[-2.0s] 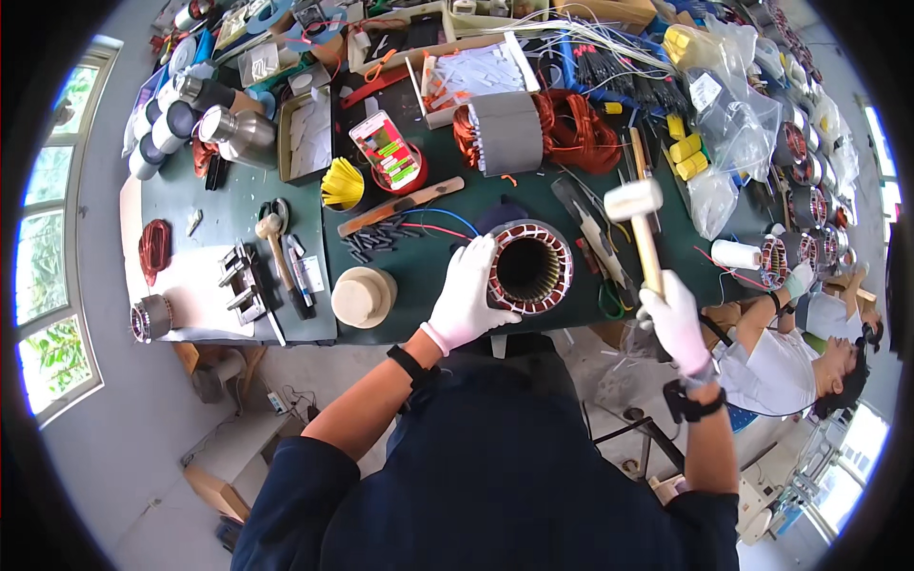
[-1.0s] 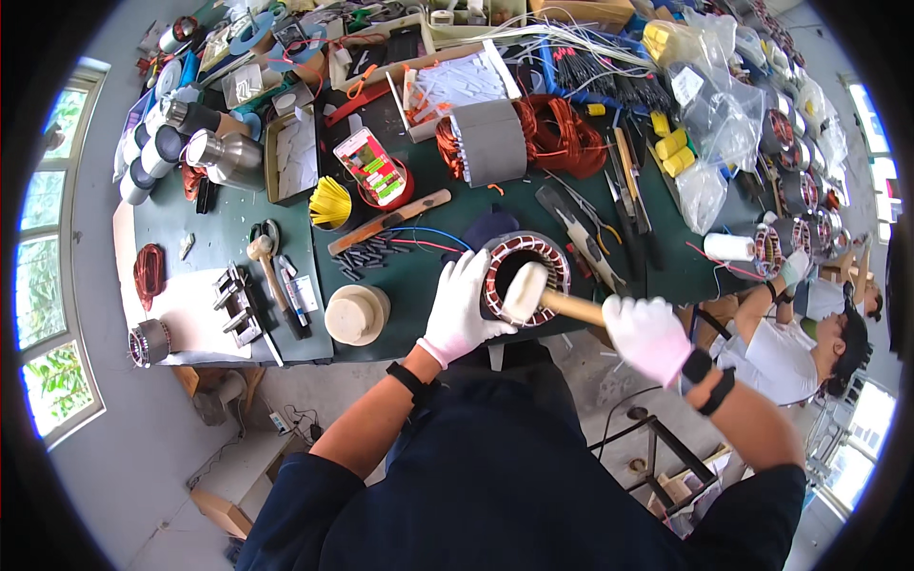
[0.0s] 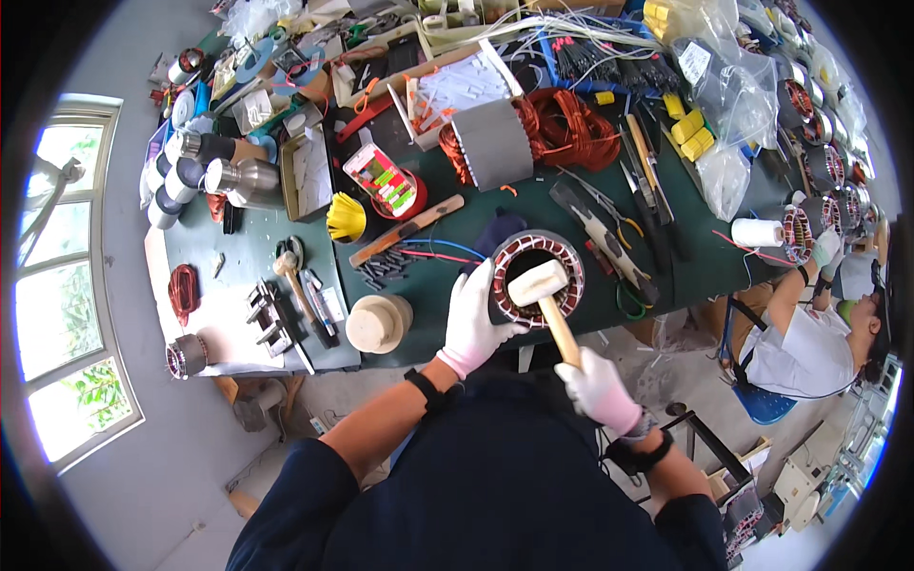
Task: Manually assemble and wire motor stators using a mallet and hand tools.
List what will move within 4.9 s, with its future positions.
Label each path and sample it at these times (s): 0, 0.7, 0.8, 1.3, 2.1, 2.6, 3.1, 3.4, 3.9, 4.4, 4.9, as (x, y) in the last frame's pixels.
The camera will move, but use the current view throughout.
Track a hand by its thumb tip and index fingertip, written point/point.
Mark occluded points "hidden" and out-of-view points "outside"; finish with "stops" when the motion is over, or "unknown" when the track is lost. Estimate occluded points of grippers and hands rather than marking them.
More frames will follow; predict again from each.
white-headed mallet with wooden handle: (548, 305) (646, 248) (648, 234) (645, 223) (661, 224) stops
wound motor stator with long red and blue leads: (536, 278) (531, 284) (531, 284) (531, 284) (537, 274) (543, 262) (597, 253) (568, 276) (527, 280) (547, 280) (549, 281)
left hand: (523, 331)/(497, 259) (457, 325)/(439, 288) (453, 330)/(436, 297) (443, 339)/(436, 322) (480, 295)/(478, 283) (498, 284)/(496, 279) (564, 253)/(578, 260) (554, 274)/(547, 297) (585, 275)/(556, 283) (526, 284)/(501, 271) (518, 278)/(505, 269)
right hand: (560, 367)/(571, 375) (651, 299)/(658, 306) (655, 281)/(660, 286) (657, 263)/(664, 255) (507, 331)/(529, 308) (526, 299)/(554, 295) (631, 252)/(622, 255) (621, 257)/(598, 266) (578, 267)/(574, 267) (565, 279)/(589, 252) (569, 291)/(600, 273)

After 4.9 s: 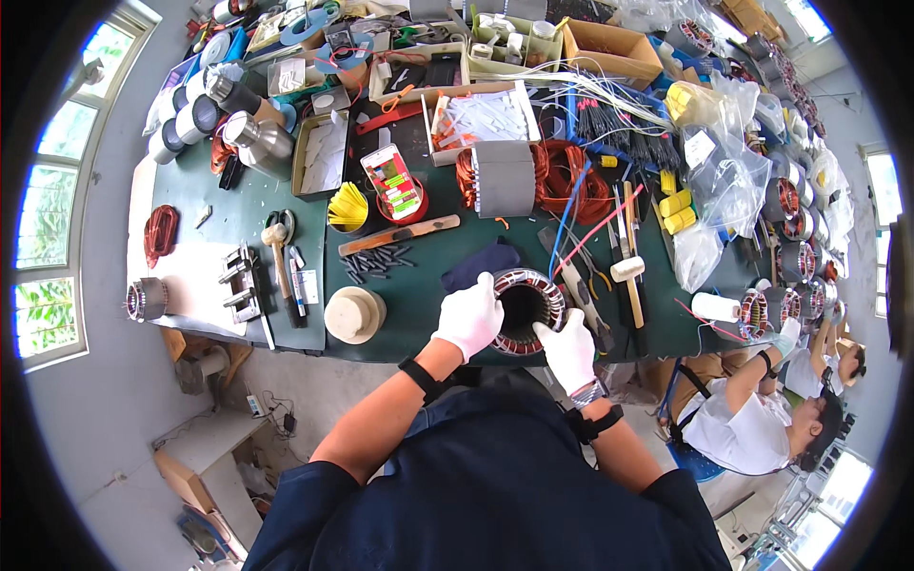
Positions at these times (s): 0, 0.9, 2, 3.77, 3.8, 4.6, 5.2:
wound motor stator with long red and blue leads: (523, 310) (466, 339) (239, 494) outside outside outside hidden
left hand: (496, 301)/(486, 291) (434, 339)/(421, 317) (247, 514)/(249, 516) outside outside outside outside
right hand: (537, 324)/(568, 313) (491, 338)/(515, 320) (226, 472)/(221, 468) outside outside outside outside

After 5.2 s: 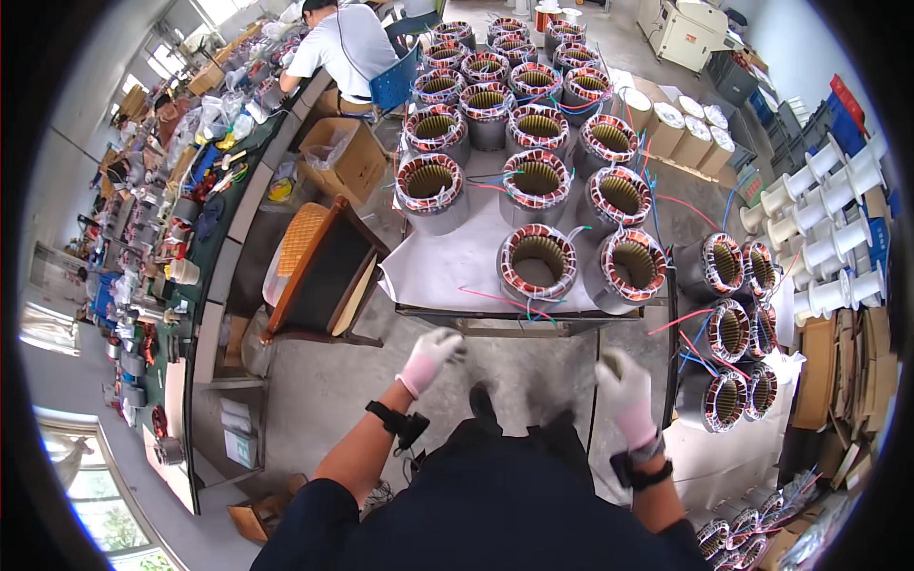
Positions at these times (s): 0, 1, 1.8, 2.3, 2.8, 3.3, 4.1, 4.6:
wound motor stator with red, blue and green leads: (537, 267) (524, 287) (230, 385) (195, 339) (185, 266) (198, 218) stops
left hand: (460, 337)/(465, 338) (479, 297)/(479, 299) (238, 408)/(252, 405) (204, 362)/(214, 363) (195, 272)/(208, 279) (201, 239)/(212, 238) (181, 239)/(183, 246) (168, 225)/(165, 226)
right hand: (598, 367)/(605, 352) (552, 277)/(559, 272) (234, 366)/(240, 355) (199, 325)/(205, 316) (190, 254)/(195, 250) (204, 206)/(207, 200) (212, 189)/(216, 185) (222, 180)/(227, 178)

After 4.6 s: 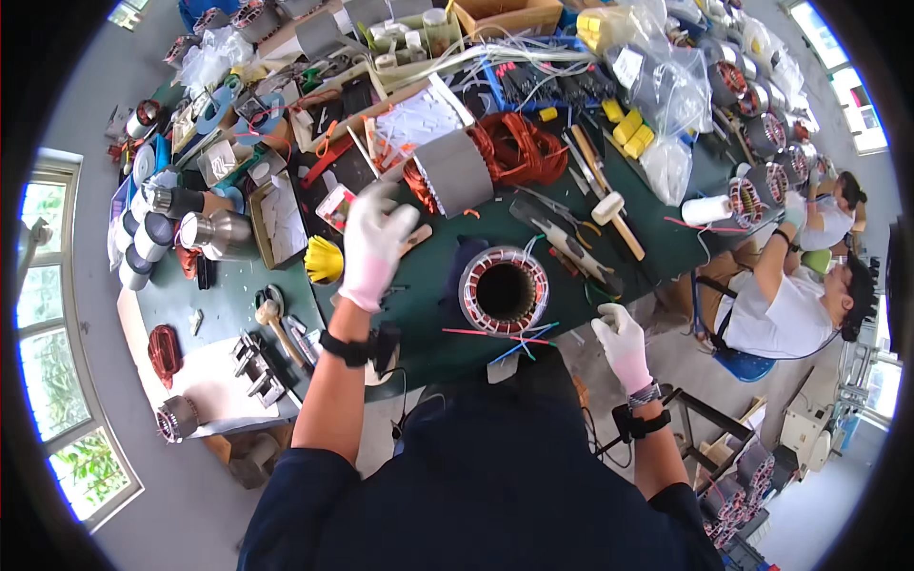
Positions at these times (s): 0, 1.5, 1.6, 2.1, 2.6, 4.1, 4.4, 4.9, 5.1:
left hand: (408, 210)/(395, 187) (518, 318)/(521, 299) (522, 311)/(527, 292) (570, 290)/(564, 282) (580, 308)/(580, 299) (593, 293)/(601, 279) (558, 297)/(564, 284) (644, 280)/(644, 267) (665, 269)/(662, 252)
right hand: (596, 320)/(599, 309) (641, 331)/(642, 331) (641, 334)/(642, 335) (578, 439)/(590, 426) (570, 421)/(572, 403) (656, 327)/(664, 316) (712, 208)/(723, 195) (704, 217)/(702, 217) (712, 229)/(714, 219)

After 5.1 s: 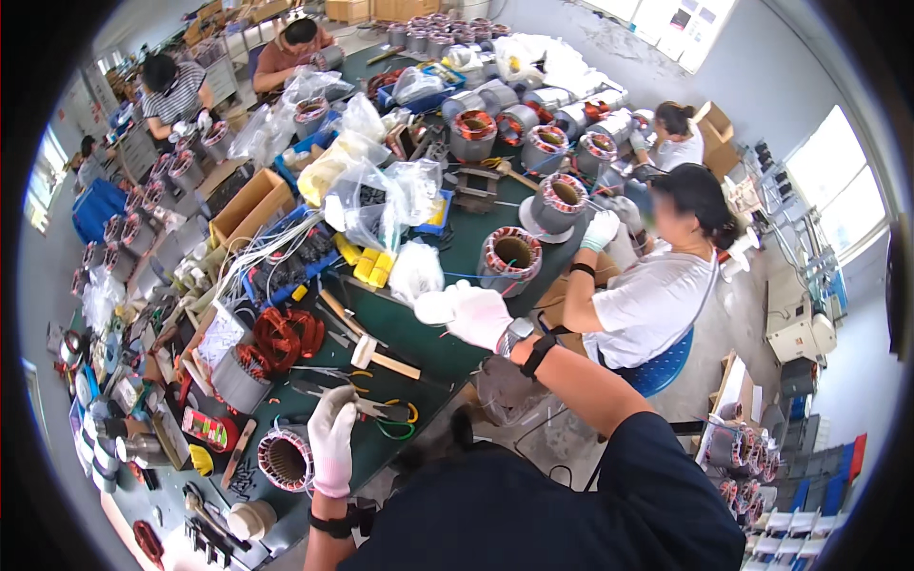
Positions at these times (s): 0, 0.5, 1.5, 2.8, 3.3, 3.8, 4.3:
white thread spool: (440, 307) (422, 326) (441, 305) (427, 315) stops
length of white binding string: hidden (400, 361) (406, 351) (449, 351) (497, 304) outside (441, 539)
left hand: (350, 408)/(354, 391) (411, 377)/(421, 388) (391, 394)/(403, 398) (380, 262)/(409, 246) (198, 130)/(195, 141) unknown
right hand: (452, 314)/(453, 302) (452, 354)/(459, 309) (435, 303)/(436, 290) (489, 383)/(476, 386) (684, 394)/(681, 400) (736, 423)/(736, 421) (597, 388)/(595, 378)

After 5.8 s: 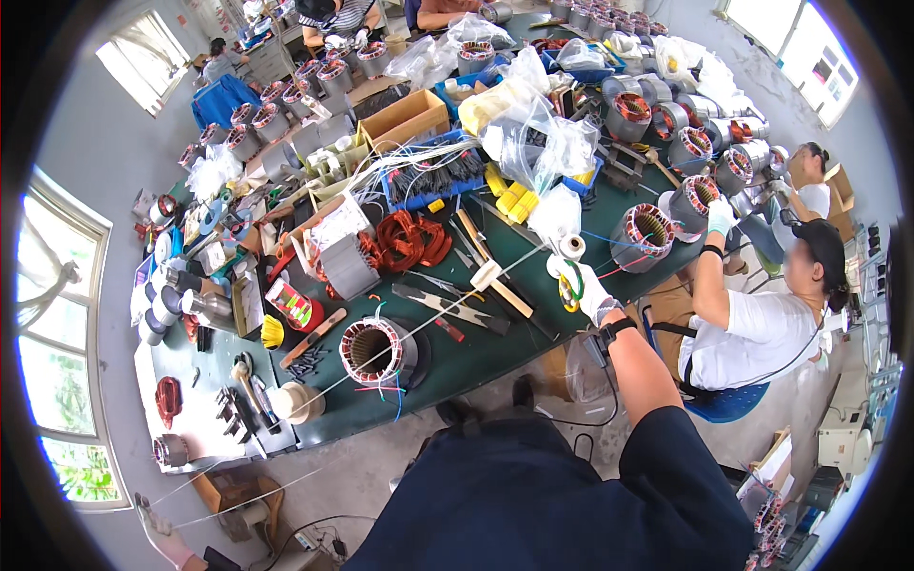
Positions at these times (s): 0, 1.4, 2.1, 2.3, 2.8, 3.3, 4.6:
length of white binding string: (374, 357) (409, 453) (338, 430) (352, 435) (411, 452) (463, 418) (431, 418)
left hand: (148, 498)/(146, 481) (268, 451)/(266, 441) (251, 462)/(254, 459) (219, 495)/(219, 492) (233, 380)/(234, 379) (252, 375)/(256, 368) (401, 327)/(439, 325)
right hand: (568, 263)/(569, 274) (671, 355)/(669, 351) (504, 350)/(513, 352) (563, 375)/(570, 380) (683, 481)/(685, 485) (680, 435)/(685, 437) (480, 428)/(467, 430)

